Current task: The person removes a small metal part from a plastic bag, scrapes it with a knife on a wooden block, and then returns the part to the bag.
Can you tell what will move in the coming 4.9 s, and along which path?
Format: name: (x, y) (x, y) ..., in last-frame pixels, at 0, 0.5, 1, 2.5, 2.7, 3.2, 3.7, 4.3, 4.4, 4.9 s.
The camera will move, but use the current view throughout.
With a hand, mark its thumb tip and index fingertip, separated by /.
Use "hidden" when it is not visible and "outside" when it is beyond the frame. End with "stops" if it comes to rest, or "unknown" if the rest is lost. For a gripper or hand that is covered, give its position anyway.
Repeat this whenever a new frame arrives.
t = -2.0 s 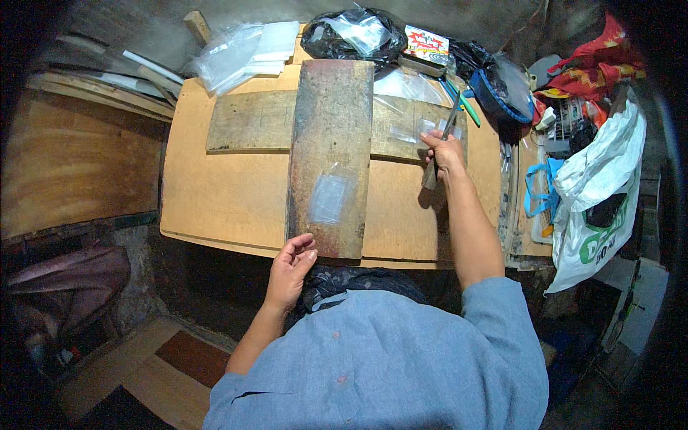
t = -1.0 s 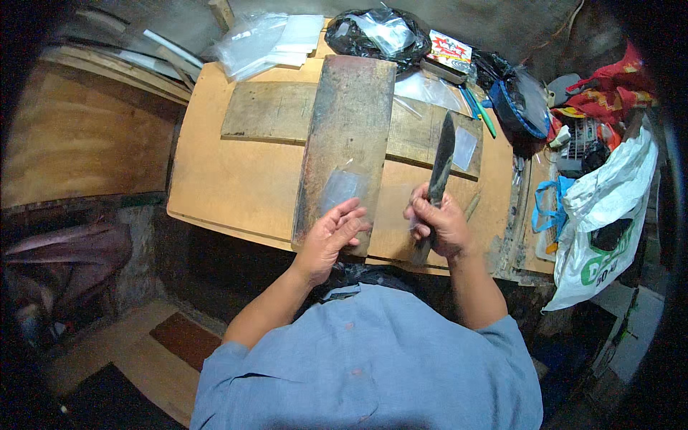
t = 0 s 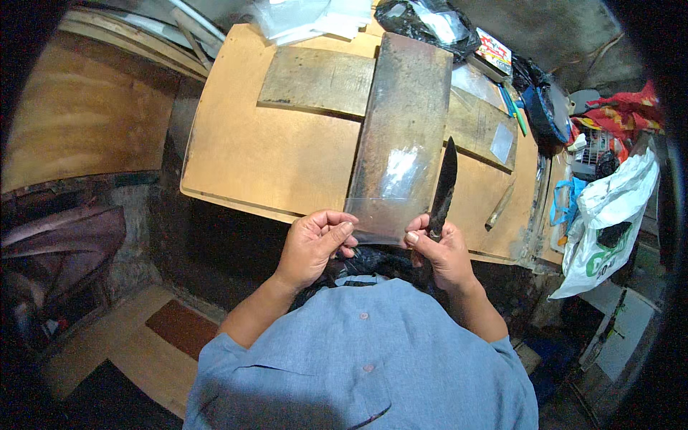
large knife with wooden handle: (440, 213) (415, 224) (415, 229) (453, 224) (451, 222) (458, 243) (437, 234) (440, 243) (435, 246) (459, 228)
clear plastic strip: (378, 220) (357, 239) (366, 249) (426, 253) (424, 245) (400, 223) (397, 244) (408, 265) stops
left hand: (351, 228)/(355, 221) (333, 252)/(338, 236) (348, 250)/(350, 227) (426, 240)/(424, 247) (426, 234)/(425, 246) (394, 207)/(395, 222) (402, 235)/(403, 231) (414, 259)/(415, 254) (417, 267)/(418, 257) (415, 253)/(415, 252)
right hand: (410, 234)/(410, 231) (386, 243)/(385, 244) (391, 251)/(390, 246) (436, 243)/(432, 242) (436, 241)/(433, 243) (462, 255)/(461, 236) (440, 247)/(445, 223) (442, 257)/(447, 229) (437, 260)/(441, 231) (446, 243)/(446, 230)

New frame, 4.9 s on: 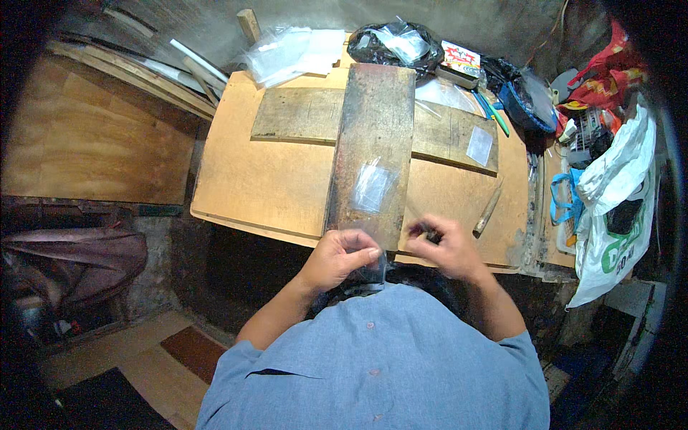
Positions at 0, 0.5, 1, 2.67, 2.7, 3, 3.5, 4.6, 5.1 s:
large knife with wooden handle: (424, 227) (412, 211) (405, 251) (399, 238) (398, 238) (395, 232) (396, 214) (391, 225) (391, 226)
clear plastic strip: (371, 266) (365, 230) (344, 214) (340, 204) (339, 204) (336, 216) (361, 224) (368, 243) (368, 253)
left hand: (377, 253)/(378, 253) (369, 239)/(370, 245) (347, 212)/(352, 221) (345, 215)/(355, 220) (346, 215)/(356, 222) (353, 222)/(362, 227) (368, 236)/(372, 236) (369, 242)/(373, 242) (371, 247)/(372, 248)
right hand: (410, 243)/(411, 231) (401, 228)/(398, 227) (407, 261)/(416, 244) (400, 251)/(412, 237) (400, 250)/(411, 235) (396, 244)/(407, 226) (394, 230)/(404, 212) (398, 238)/(404, 211) (398, 241)/(404, 213)

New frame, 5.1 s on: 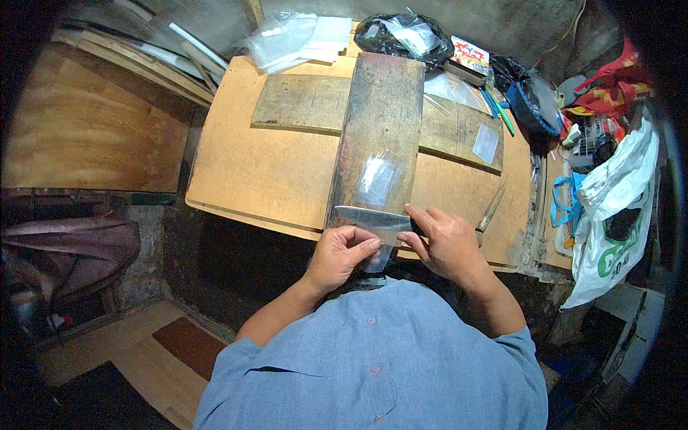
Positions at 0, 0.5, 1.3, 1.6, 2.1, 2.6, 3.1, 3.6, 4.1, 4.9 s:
large knife with wooden handle: (399, 223) (451, 187) (450, 202) stops
clear plastic strip: (374, 249) (370, 255) (379, 223) (374, 202) hidden hidden hidden hidden hidden hidden
stack of small clear plastic bags: (377, 181) (377, 181) (377, 181) (377, 181) (377, 181) (395, 188) (399, 188) (405, 188) (407, 191) (409, 197)
left hand: (377, 243)/(378, 244) (370, 239)/(371, 241) (378, 212)/(377, 215) (356, 199)/(356, 201) (370, 199)/(361, 172) (387, 211)/(380, 181) (392, 211)/(386, 180) (396, 213)/(397, 181) (394, 212)/(392, 182) (390, 210)/(388, 181)
right hand: (405, 238)/(412, 209) (451, 194)/(460, 186) (391, 206)/(389, 212) (389, 189)/(390, 193) (404, 190)/(418, 181) (403, 187)/(413, 184) (405, 187)/(413, 184) (408, 187)/(412, 184) stops

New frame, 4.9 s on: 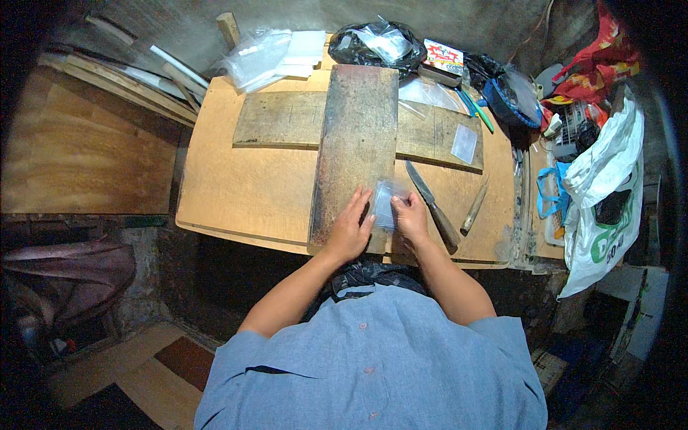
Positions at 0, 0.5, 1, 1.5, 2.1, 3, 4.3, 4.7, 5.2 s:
stack of small clear plastic bags: (387, 204) (378, 214) (365, 225) (367, 218) (357, 200) (356, 222) (354, 174) (337, 190) (343, 215)
left hand: (372, 218)/(367, 190) (367, 209)/(364, 198) (358, 211)/(363, 213) (361, 211)/(367, 209) (344, 191)/(342, 190) (350, 219)/(350, 210) (318, 199)/(323, 195) (324, 206)/(327, 200) (334, 213)/(335, 218)
right hand: (393, 198)/(396, 194) (385, 205)/(387, 203) (372, 214)/(372, 208) (370, 213)/(369, 209) (369, 208)/(372, 201) (366, 212)/(367, 200) (378, 184)/(377, 177) (356, 198)/(358, 189) (350, 212)/(350, 209)

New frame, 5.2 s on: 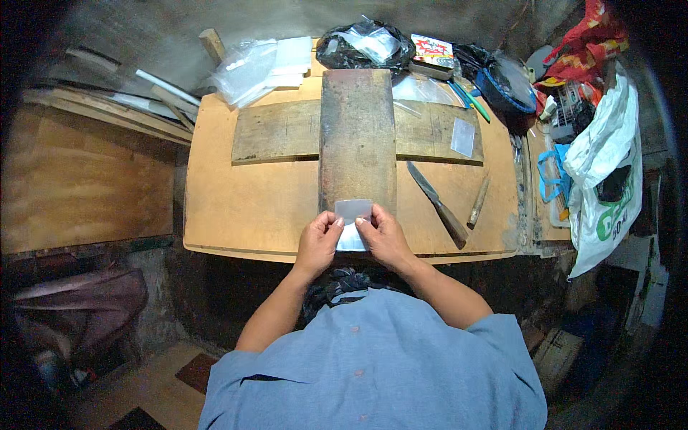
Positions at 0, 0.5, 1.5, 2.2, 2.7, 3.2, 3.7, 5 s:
stack of small clear plastic bags: (353, 225) (362, 224) (364, 224) (364, 226) (360, 230) (360, 234) (359, 242) (360, 244)
left hand: (343, 221)/(344, 226) (341, 215)/(353, 219) (351, 222)/(347, 216) (343, 213)/(345, 209) (350, 219)/(355, 216) (346, 220)/(352, 222) (343, 225)/(345, 223) (351, 230)/(357, 233)
right hand: (359, 220)/(357, 216) (366, 216)/(360, 210) (371, 219)/(371, 213) (368, 220)/(365, 215) (367, 219)/(361, 218) (370, 221)/(368, 219) (371, 227)/(369, 227) (367, 229)/(364, 220)

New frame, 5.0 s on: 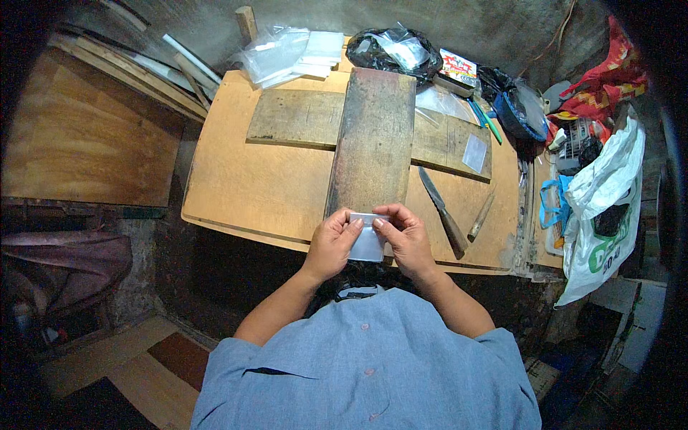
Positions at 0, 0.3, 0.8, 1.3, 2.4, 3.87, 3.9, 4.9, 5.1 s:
stack of small clear plastic bags: (367, 236) (366, 237) (364, 238) (365, 233) (365, 237) (371, 226) (371, 226) (367, 214) (365, 213)
left hand: (360, 221)/(365, 225) (355, 220)/(363, 223) (350, 222)/(363, 216) (356, 217)/(363, 212) (358, 226)/(363, 218) (363, 228)/(361, 221) (363, 230)/(361, 222) (354, 206)/(354, 214) (354, 206)/(357, 207)
right hand: (376, 222)/(374, 214) (379, 223)/(376, 217) (380, 229)/(374, 221) (384, 224)/(375, 215) (379, 228)/(374, 221) (380, 225)/(381, 214) (380, 225)/(383, 212) (373, 207)/(373, 205) (374, 205)/(376, 203)

